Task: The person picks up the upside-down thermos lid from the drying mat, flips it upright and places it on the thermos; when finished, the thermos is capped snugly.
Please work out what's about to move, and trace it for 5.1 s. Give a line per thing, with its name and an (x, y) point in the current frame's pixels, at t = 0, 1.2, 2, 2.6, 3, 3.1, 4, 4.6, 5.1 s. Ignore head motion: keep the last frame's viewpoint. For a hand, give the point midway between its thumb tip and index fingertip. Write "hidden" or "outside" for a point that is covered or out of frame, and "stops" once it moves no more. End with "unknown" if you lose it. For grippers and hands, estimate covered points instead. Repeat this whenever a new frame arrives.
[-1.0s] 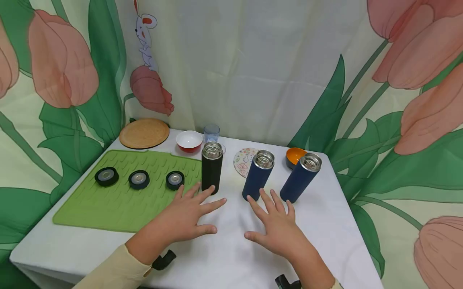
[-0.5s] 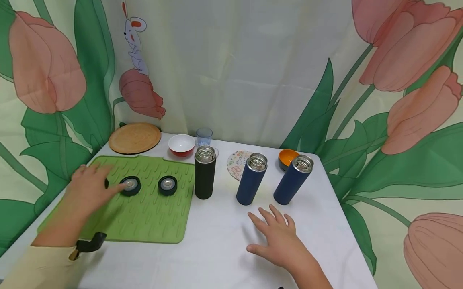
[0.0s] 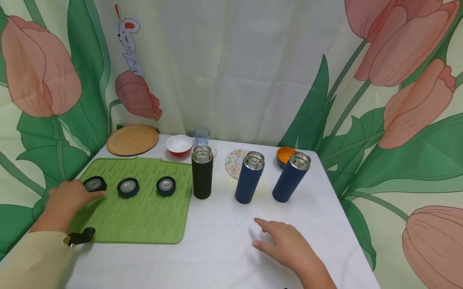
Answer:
black thermos lid with steel top: (94, 185) (190, 207) (218, 223) (218, 215) (219, 216) (221, 215) (216, 213) (205, 210) (193, 204)
left hand: (91, 194) (191, 209) (219, 226) (219, 218) (220, 217) (220, 215) (219, 213) (213, 212) (200, 205)
right hand: (257, 235) (234, 223) (223, 225) (223, 218) (224, 218) (225, 218) (225, 213) (225, 195) (205, 166)

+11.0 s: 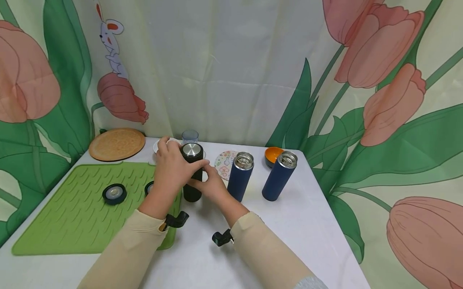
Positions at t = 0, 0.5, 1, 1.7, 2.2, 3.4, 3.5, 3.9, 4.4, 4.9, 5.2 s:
left hand: (195, 155) (194, 154) (194, 154) (195, 153) (193, 155) (194, 154) (194, 155) (195, 156) (196, 156) (193, 160) (163, 169)
right hand: (193, 170) (192, 170) (192, 169) (193, 170) (193, 170) (191, 171) (191, 170) (191, 171) (191, 172) (196, 175) (203, 188)

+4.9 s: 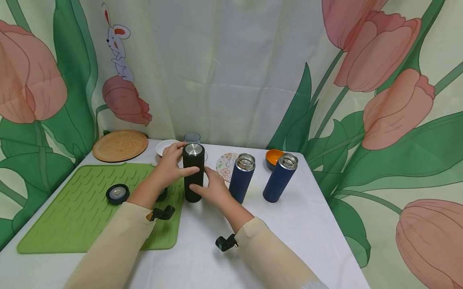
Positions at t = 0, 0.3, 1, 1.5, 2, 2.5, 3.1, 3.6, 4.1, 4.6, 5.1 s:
blue thermos lid with black top: (118, 194) (118, 194) (118, 194) (122, 190) (165, 197) (198, 209) (213, 214) (217, 209) (214, 213) (215, 205) (219, 207)
left hand: (195, 160) (166, 169) (116, 198) (119, 195) (163, 200) (197, 213) (213, 220) (213, 215) (218, 207) (216, 206) (222, 209)
right hand: (198, 175) (205, 189) (220, 207) (230, 207) (228, 208) (222, 211) (216, 215) (220, 212) (220, 214) (228, 205) (222, 208)

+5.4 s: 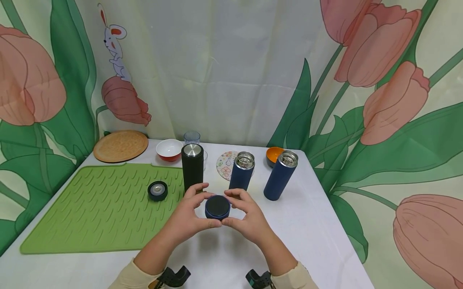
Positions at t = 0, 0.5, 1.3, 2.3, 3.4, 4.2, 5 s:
blue thermos lid with black top: (218, 207) (217, 210) (228, 203) (244, 157) stops
left hand: (222, 211) (222, 212) (233, 205) (248, 156) stops
right hand: (221, 209) (255, 173) (241, 176) stops

